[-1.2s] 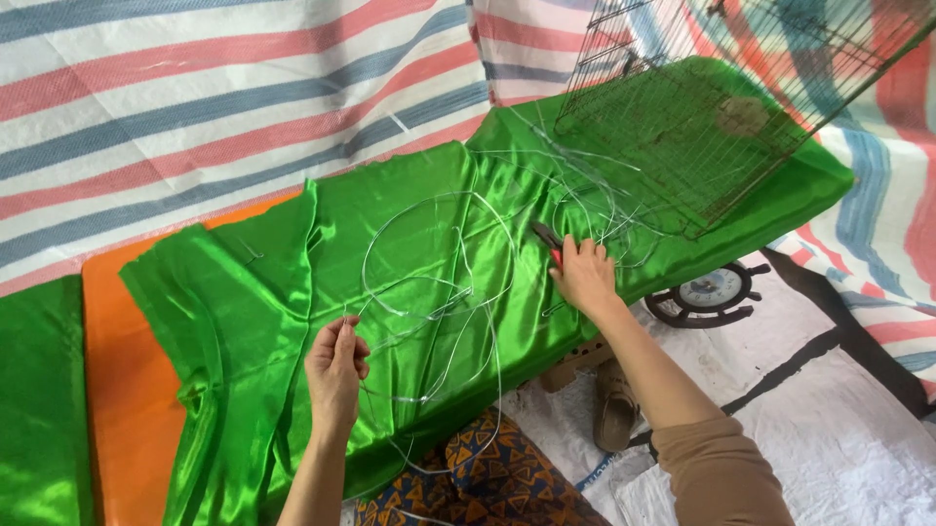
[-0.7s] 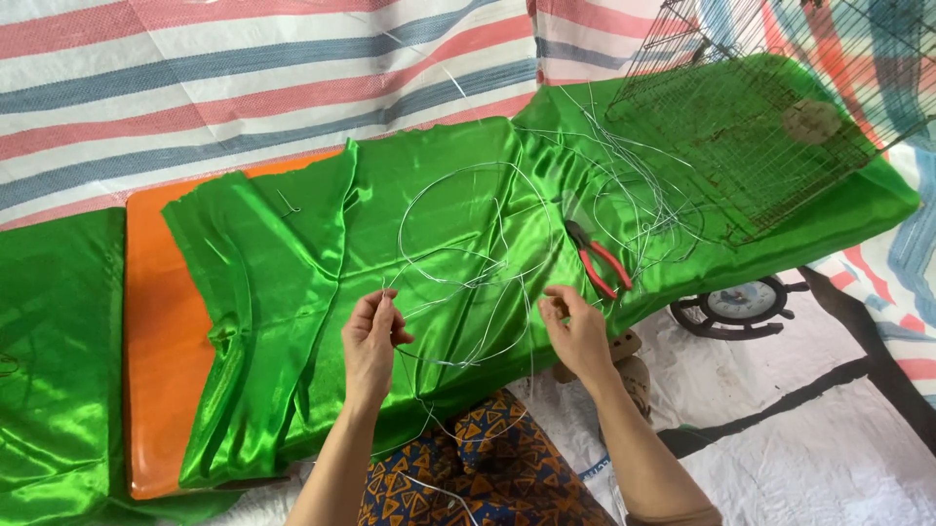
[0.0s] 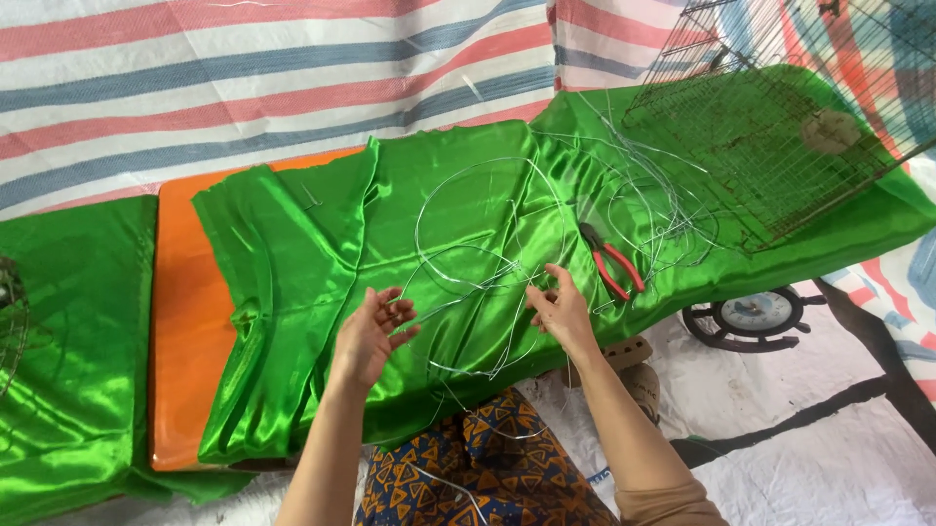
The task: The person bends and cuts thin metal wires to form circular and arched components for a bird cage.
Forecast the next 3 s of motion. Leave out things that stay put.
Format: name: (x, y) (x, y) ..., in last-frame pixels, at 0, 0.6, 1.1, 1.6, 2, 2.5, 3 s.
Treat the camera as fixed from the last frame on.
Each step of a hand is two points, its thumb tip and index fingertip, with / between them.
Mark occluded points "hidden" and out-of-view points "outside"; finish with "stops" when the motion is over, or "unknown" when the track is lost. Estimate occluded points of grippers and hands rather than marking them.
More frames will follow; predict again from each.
looped thin metal wire frame: (483, 281) (486, 279) (489, 272) (487, 273) (480, 277) (459, 300) (418, 319)
left hand: (366, 291)/(396, 290) (437, 338)/(440, 316) (457, 332)/(442, 309) (450, 295)/(420, 248) (434, 302)/(402, 260) (395, 357)/(364, 328) (387, 397)/(359, 351)
right hand: (529, 291)/(547, 270) (535, 299)/(544, 275) (546, 298)/(552, 282) (539, 293)/(540, 295) (514, 308)/(523, 282) (492, 321)/(475, 307) (462, 321)/(454, 301)

